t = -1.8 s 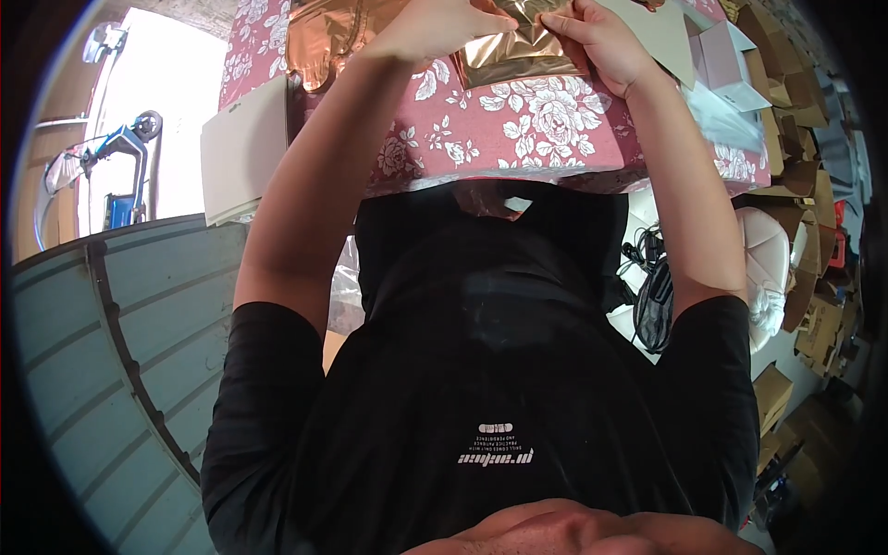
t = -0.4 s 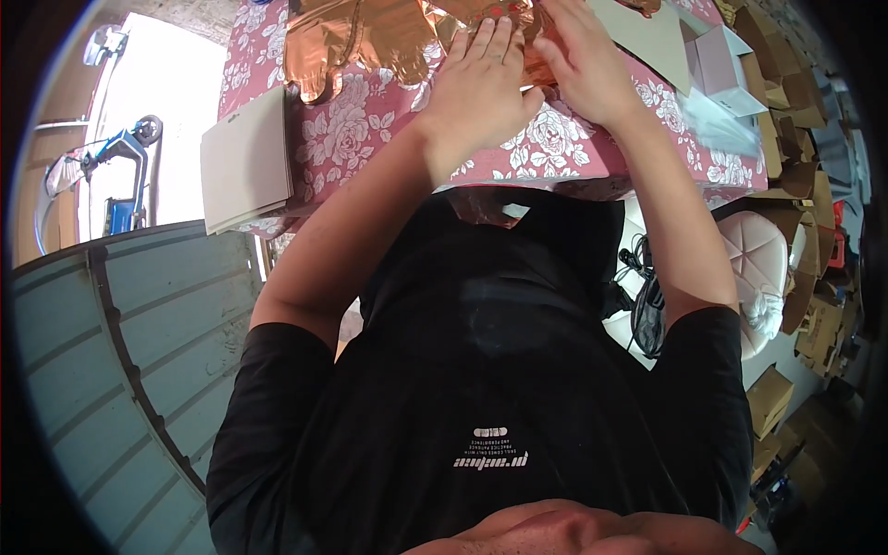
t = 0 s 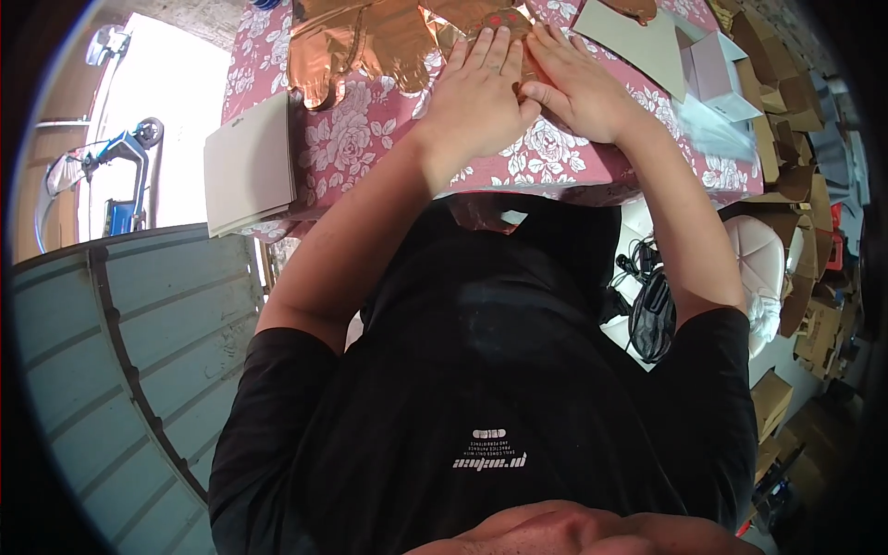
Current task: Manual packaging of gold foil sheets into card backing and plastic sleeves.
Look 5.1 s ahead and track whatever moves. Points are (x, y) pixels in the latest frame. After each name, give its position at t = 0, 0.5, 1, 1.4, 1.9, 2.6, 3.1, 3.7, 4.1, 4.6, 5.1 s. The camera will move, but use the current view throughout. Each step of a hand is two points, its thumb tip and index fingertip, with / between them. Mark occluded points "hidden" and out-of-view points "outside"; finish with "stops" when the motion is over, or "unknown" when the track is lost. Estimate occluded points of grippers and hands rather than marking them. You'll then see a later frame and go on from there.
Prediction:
folded gold foil sheet: (508, 39) (514, 55) (518, 54) (519, 53) (515, 50) (515, 51) (519, 61) (526, 88) (532, 92) (529, 104) (526, 97)
left hand: (531, 93)/(513, 36) (515, 108)/(525, 61) (514, 106)/(532, 67) (514, 104)/(529, 66) (480, 29)/outside (487, 36)/(470, 20) (479, 35)/(483, 29) (444, 45)/(461, 43) (470, 77)/(494, 44) (500, 136)/(508, 99) (525, 140)/(529, 109)
right hand: (534, 77)/(535, 32) (550, 159)/(554, 103) (633, 62)/(633, 47) (549, 48)/(574, 35) (549, 65)/(558, 25) (541, 40)/(554, 30) (549, 41)/(552, 34) (569, 57)/(562, 46) (571, 67)/(566, 60) (571, 123)/(556, 75) (547, 144)/(547, 111)

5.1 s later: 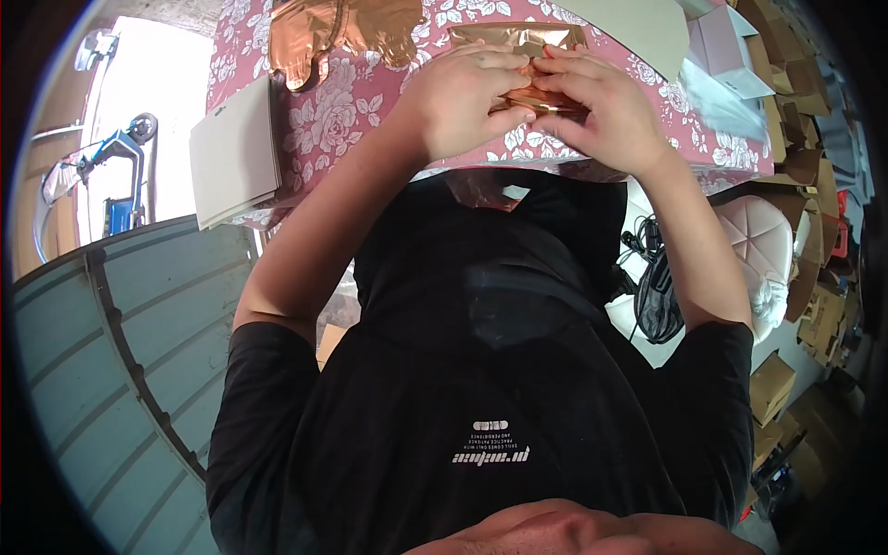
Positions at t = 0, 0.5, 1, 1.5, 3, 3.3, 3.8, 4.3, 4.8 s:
folded gold foil sheet: (522, 67) (523, 65) (525, 62) (524, 67) (531, 73) (529, 73) (526, 71) (531, 78) (535, 85)
printed FALL backing card: (627, 22) (627, 22) (627, 22) (627, 22) (627, 22) (627, 22) (627, 22) (620, 2) (592, 31)
left hand: (522, 113)/(526, 80) (503, 107)/(521, 88) (507, 96)/(524, 72) (528, 123)/(523, 91) (524, 126)/(529, 110) stops
right hand: (546, 117)/(545, 81) (559, 121)/(545, 95) (565, 104)/(558, 84) (554, 117)/(555, 85) (603, 48)/(582, 27) (588, 45)/(568, 28) (552, 128)/(547, 51) (633, 35)/(620, 5) outside

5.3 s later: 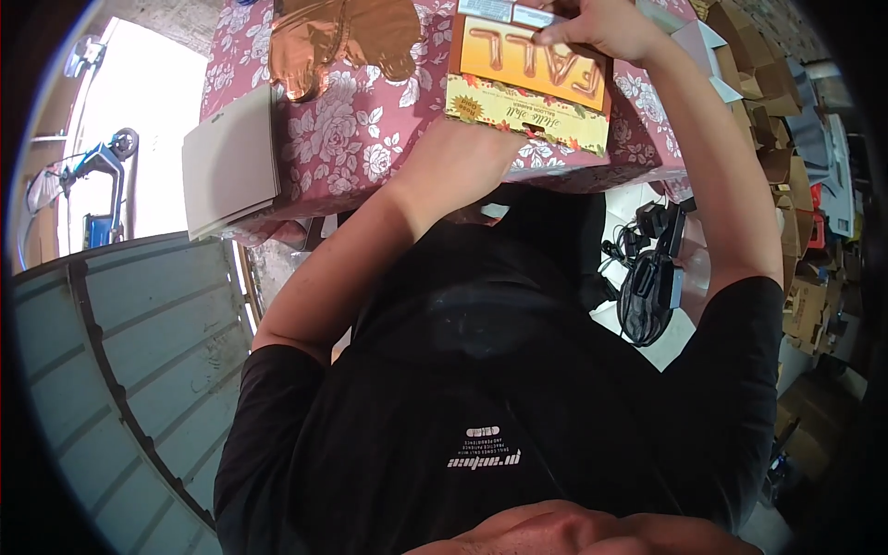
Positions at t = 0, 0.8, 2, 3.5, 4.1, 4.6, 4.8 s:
folded gold foil sheet: hidden hidden (509, 196) (604, 172) (670, 198) (668, 210) (670, 207)
printed FALL backing card: (530, 75) (522, 107) (488, 222) (705, 174) (721, 189) (719, 189) (724, 183)
small white open box: (708, 58) (708, 58) (708, 58) (708, 58) (708, 58) (714, 25) (674, 0)
left hand: (505, 151)/(506, 150) (532, 188)/(546, 133) (429, 91)/(495, 116) (576, 161)/(583, 147) (680, 48)/(706, 38) (695, 8)/(689, 4) outside
right hand: (540, 31)/(527, 11) (537, 70)/(532, 44) (572, 221)/(576, 221) (658, 158)/(637, 145) (691, 209)/(681, 187) (689, 223)/(678, 203) (688, 218)/(679, 200)

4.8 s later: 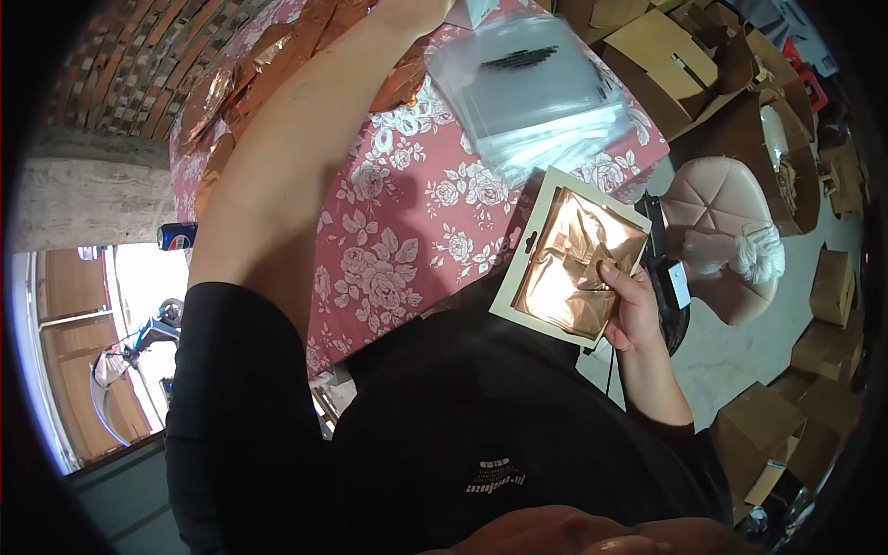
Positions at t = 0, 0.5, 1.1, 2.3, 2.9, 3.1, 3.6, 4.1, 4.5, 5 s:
folded gold foil sheet: (580, 261) (608, 270) (587, 293) (575, 299) (577, 303) (567, 299) (524, 301) (493, 315) (492, 313) (493, 303)
printed FALL backing card: (570, 257) (599, 262) (578, 286) (568, 292) (567, 296) (558, 293) (517, 299) (488, 312) (485, 311) (488, 300)
clear plastic sleeve: hidden (530, 91) (530, 96) (536, 100) (470, 126) (357, 173) (344, 298) (351, 309) (342, 309) (337, 299)
left hand: outside/(447, 1) (524, 127)/(527, 98) (523, 129)/(516, 106) (505, 124)/(502, 107) (414, 103)/(416, 100) (320, 149)/(316, 136) (393, 324)/(369, 288) (372, 312)/(367, 287) (383, 306)/(370, 283) (374, 190)/(363, 174)
right hand: (604, 264)/(593, 242) (634, 276)/(626, 252) (616, 301)/(610, 274) (601, 303)/(592, 275) (601, 307)/(594, 279) (597, 304)/(587, 277) (549, 302)/(541, 278) (515, 313)/(508, 289) (513, 313)/(507, 290) (516, 305)/(512, 276)

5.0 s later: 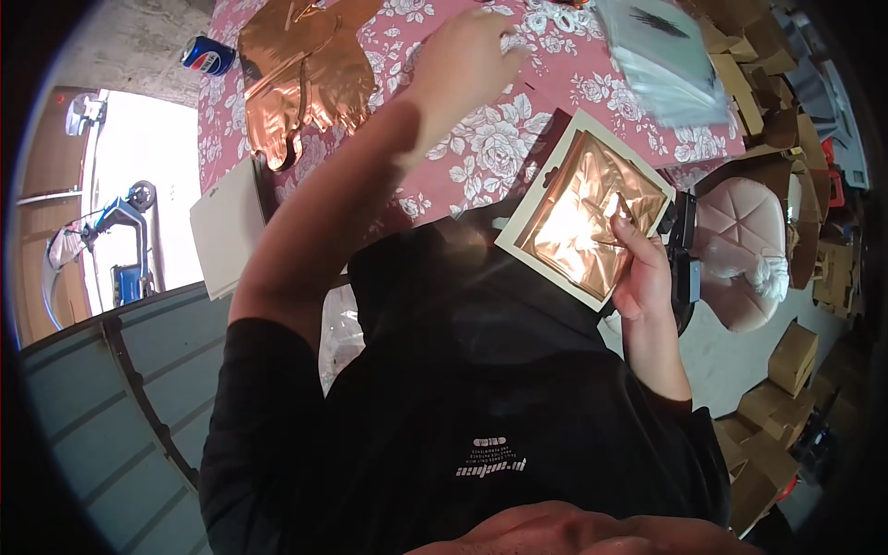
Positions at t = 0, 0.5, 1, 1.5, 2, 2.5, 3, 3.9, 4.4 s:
folded gold foil sheet: (590, 214) (600, 215) (577, 212) (566, 219) (561, 234) (563, 233) (557, 229) (553, 230) (561, 164)
printed FALL backing card: (584, 210) (593, 210) (571, 207) (560, 210) (561, 207) (562, 204) (556, 207) (551, 217) (555, 166)
small white ribbon bundle: (516, 44) (501, 24) (440, 108) (507, 164) hidden hidden hidden (564, 142) (541, 195)
left hand: (518, 54)/(504, 38) (498, 35)/(484, 28) (434, 114)/(433, 103) (494, 174)/(493, 164) (499, 184)/(508, 173) (523, 205)/(523, 179) (513, 173)/(529, 154) (562, 144)/(554, 118) (515, 181)/(525, 163)
right hand: (620, 219)/(611, 195) (630, 222)/(622, 200) (608, 216)/(599, 194) (597, 223)/(591, 197) (591, 238)/(592, 211) (590, 236)/(589, 210) (587, 235)/(590, 210) (579, 235)/(580, 201) (580, 162)/(576, 148)

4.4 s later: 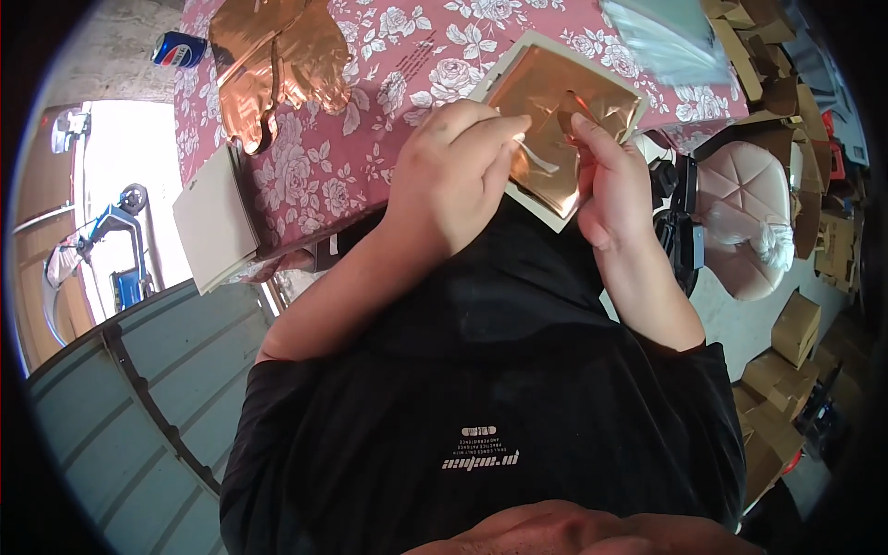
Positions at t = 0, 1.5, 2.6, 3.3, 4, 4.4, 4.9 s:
folded gold foil sheet: (555, 122) (540, 109) (544, 82) (544, 108) (573, 117) (568, 112) (554, 153)
printed FALL backing card: (549, 125) (533, 113) (553, 148) (523, 111) (541, 115) (535, 106) (539, 137)
small white ribbon bundle: (536, 155) (615, 179) (563, 121) hidden hidden hidden hidden
left hand: (506, 141)/(515, 121) (552, 195)/(556, 134) (513, 116)/(506, 136) (538, 172)/(547, 124) (512, 149)/(474, 104) (522, 165)/(498, 131) (513, 158)/(501, 112)
right hand: (576, 120)/(571, 107) (620, 182)/(618, 170) (599, 173)/(605, 163) (577, 148)/(578, 147) (603, 152)/(606, 141) (594, 150)/(598, 138) (601, 186)/(590, 162)

